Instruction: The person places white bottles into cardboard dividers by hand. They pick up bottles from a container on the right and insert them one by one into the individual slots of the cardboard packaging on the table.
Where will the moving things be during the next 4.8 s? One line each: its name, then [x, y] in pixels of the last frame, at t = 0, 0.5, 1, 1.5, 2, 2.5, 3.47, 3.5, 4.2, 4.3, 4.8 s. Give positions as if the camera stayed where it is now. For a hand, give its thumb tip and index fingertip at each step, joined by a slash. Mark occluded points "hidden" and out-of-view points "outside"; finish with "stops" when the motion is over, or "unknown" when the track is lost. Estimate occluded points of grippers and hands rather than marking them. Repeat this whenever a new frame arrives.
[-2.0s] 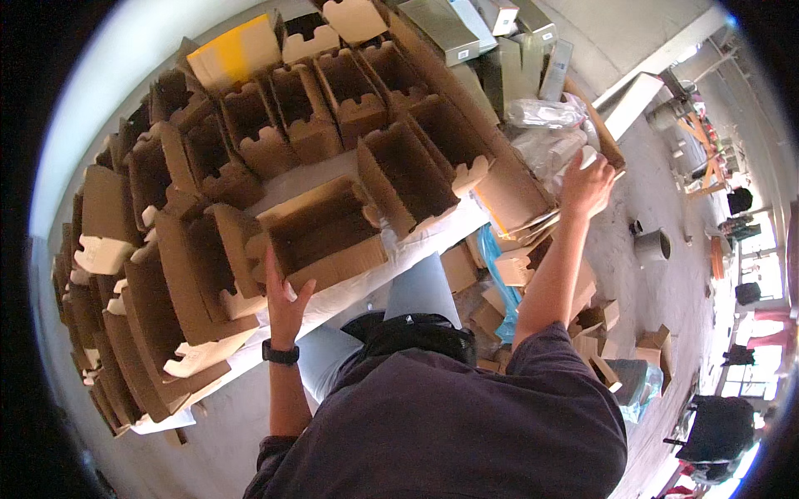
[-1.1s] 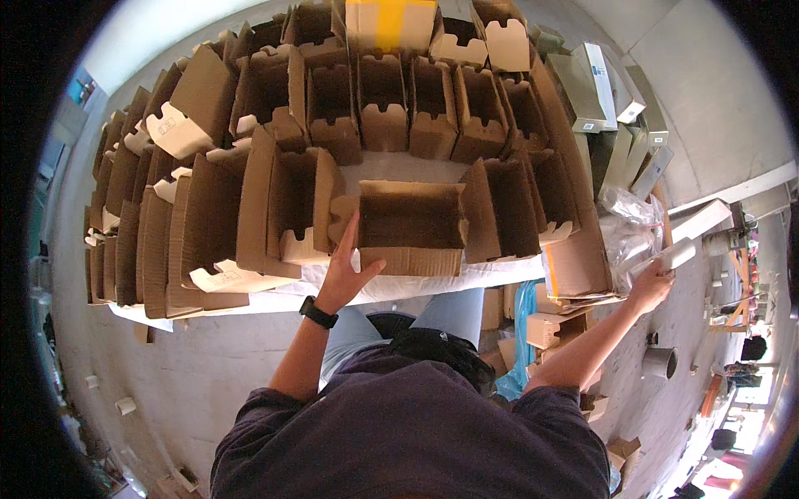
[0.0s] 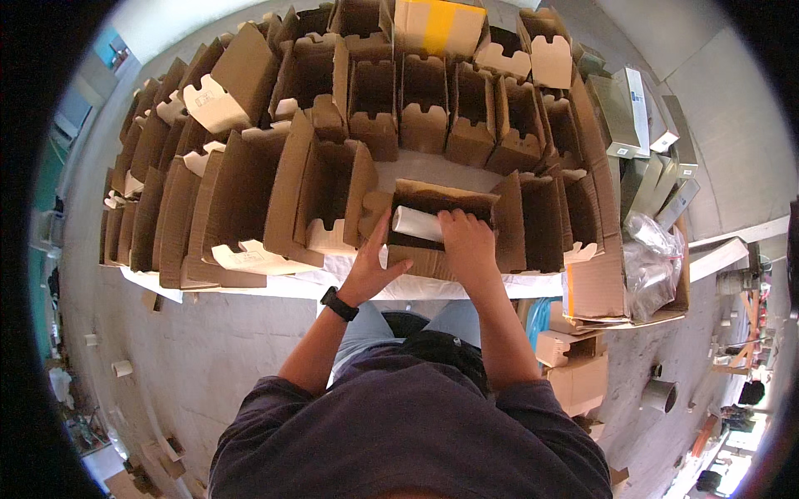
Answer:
right hand: [449, 232]/[447, 224] [466, 252]/[472, 233] [491, 257]/[503, 226] [497, 234]/[496, 216] [484, 233]/[481, 226] [490, 226]/[506, 197] [498, 235]/[487, 217] [499, 235]/[487, 218] [477, 231]/[481, 217] [474, 228]/[480, 220] [467, 244]/[485, 224]

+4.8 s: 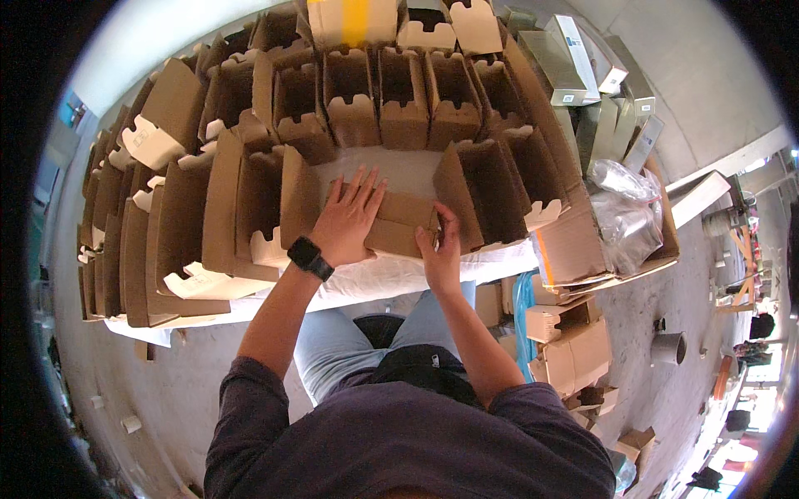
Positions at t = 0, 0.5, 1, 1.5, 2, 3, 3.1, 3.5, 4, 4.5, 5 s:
brown cardboard box with tabbed flaps: [390, 222] [392, 259] [328, 319] [331, 326] [466, 290] [516, 186] stops
brown cardboard box with tabbed flaps: [533, 175] [533, 175] [474, 163] [405, 167] [401, 177] [401, 177] [401, 177] [407, 178] [394, 181] [417, 189] [447, 184]
brown cardboard box with tabbed flaps: [482, 193] [482, 193] [404, 198] [335, 205] [338, 202] [338, 202] [339, 200] [341, 187] [323, 182] stops
left hand: [371, 250]/[381, 182] [376, 282]/[390, 221] [315, 345]/[295, 274] [311, 354]/[290, 290] [438, 315]/[477, 239] [370, 275]/[373, 237] [366, 267]/[371, 238] [360, 248]/[376, 238] [333, 235]/[343, 220] [386, 266]/[385, 230] [419, 248]/[392, 194]
right hand: [419, 230]/[434, 206] [533, 191]/[544, 173] [446, 189]/[456, 184] [370, 189]/[381, 161] [494, 353]/[487, 317] [508, 211]/[530, 191] [505, 211]/[532, 189] [462, 207]/[474, 185] [405, 234]/[412, 193] [476, 232]/[473, 228] [511, 227]/[511, 213]

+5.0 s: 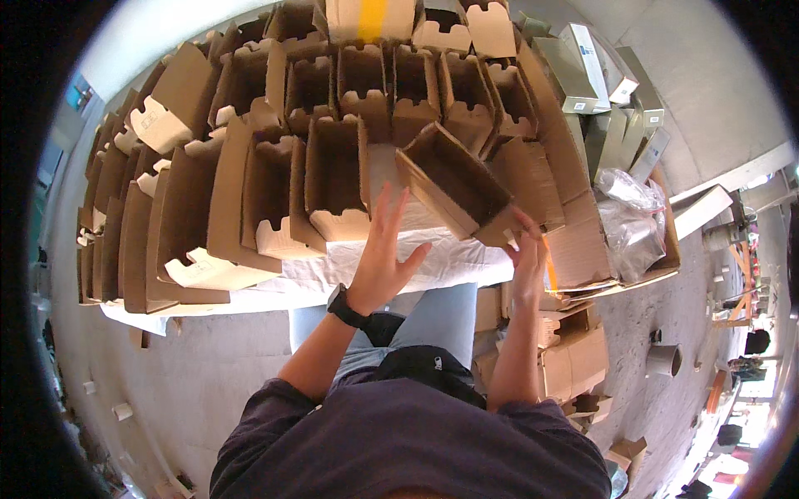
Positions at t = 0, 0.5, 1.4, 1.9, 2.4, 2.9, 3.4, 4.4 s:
brown cardboard box with tabbed flaps: [457, 185] [455, 197] [444, 211] [448, 217] stops
white bottle in clear plastic wrap: [629, 190] [629, 190] [629, 190] [629, 190] [621, 192] [650, 193] [560, 193] [426, 227]
left hand: [427, 246]/[404, 190] [426, 236]/[410, 188] [383, 227]/[381, 219] [384, 241]/[371, 204] [385, 241]/[371, 204] [385, 241]/[371, 205] [393, 242]/[378, 204] [398, 245]/[382, 201]
right hand: [519, 231]/[519, 216] [524, 226]/[523, 207] [496, 230]/[508, 199] [600, 188]/[610, 177] [611, 167]/[624, 188] [655, 182]/[662, 188] [532, 212]/[554, 163] [445, 230]/[425, 209]

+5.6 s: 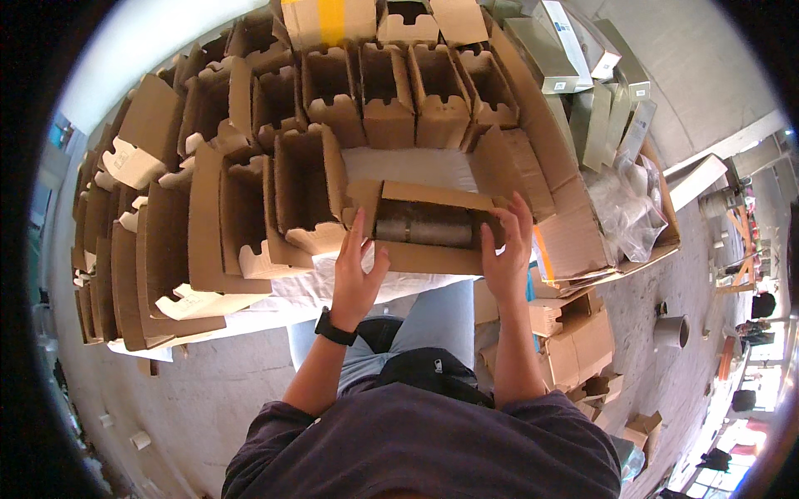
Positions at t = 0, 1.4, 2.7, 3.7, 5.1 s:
left hand: [381, 252]/[361, 210] [382, 249]/[361, 207] [385, 249]/[363, 207] [397, 260]/[349, 204] [391, 244]/[386, 211]
right hand: [488, 227]/[494, 209] [501, 195]/[485, 181] [481, 229]/[490, 200] [500, 232]/[484, 211] [457, 262]/[462, 220]

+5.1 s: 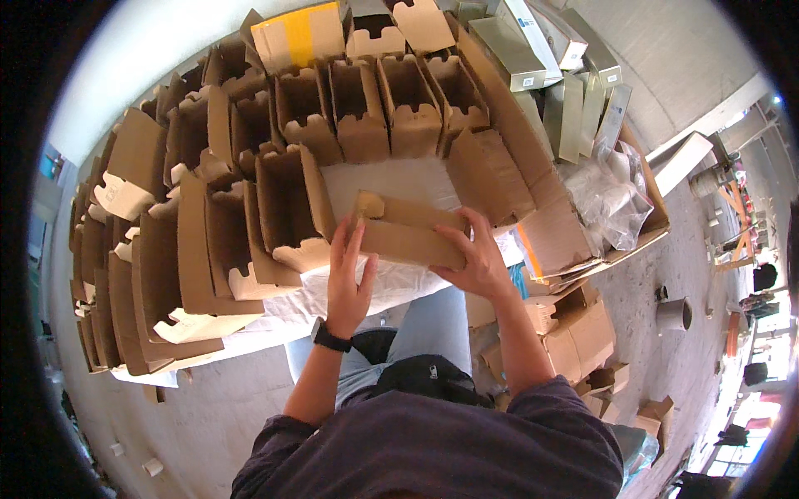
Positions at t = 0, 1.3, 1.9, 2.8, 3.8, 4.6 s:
brown cardboard box with tabbed flaps: [412, 232] [506, 149] stops
brown cardboard box with tabbed flaps: [457, 97] [457, 97] [458, 89] [452, 87] [406, 222] [392, 256]
left hand: [373, 257]/[364, 226] [389, 294]/[388, 267] [391, 323]/[394, 302] [369, 337]/[372, 322] [382, 342]/[386, 327] [371, 296]/[366, 267]
right hand: [440, 268]/[439, 227] [491, 183]/[548, 139] [411, 47]/[445, 32] [450, 69]/[458, 56] [441, 238]/[446, 227] [411, 297]/[410, 281]

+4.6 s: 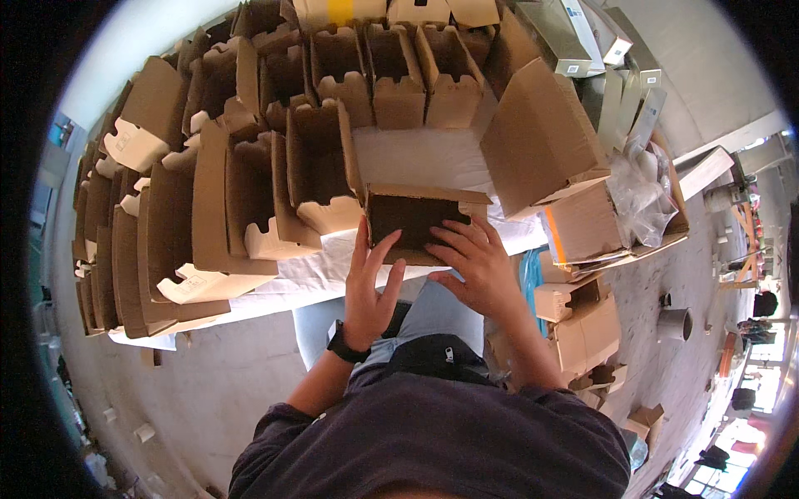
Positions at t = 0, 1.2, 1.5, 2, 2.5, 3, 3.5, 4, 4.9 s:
white bottle in clear plastic wrap: hidden hidden hidden [653, 174] [650, 177] [660, 187] [661, 200] [686, 229] [412, 220]
left hand: [400, 263]/[397, 233] [387, 247]/[359, 206] [407, 274]/[364, 207] [398, 273]/[361, 209] [402, 269]/[365, 206] [400, 272]/[363, 209] [400, 273]/[364, 209] stops
right hand: [441, 268]/[441, 251] [478, 253]/[491, 198] [464, 265]/[485, 179] [467, 253]/[475, 190] [636, 175]/[656, 193] [648, 181]/[662, 185] [674, 188]/[666, 179] [691, 267]/[709, 216] [428, 239]/[412, 208]

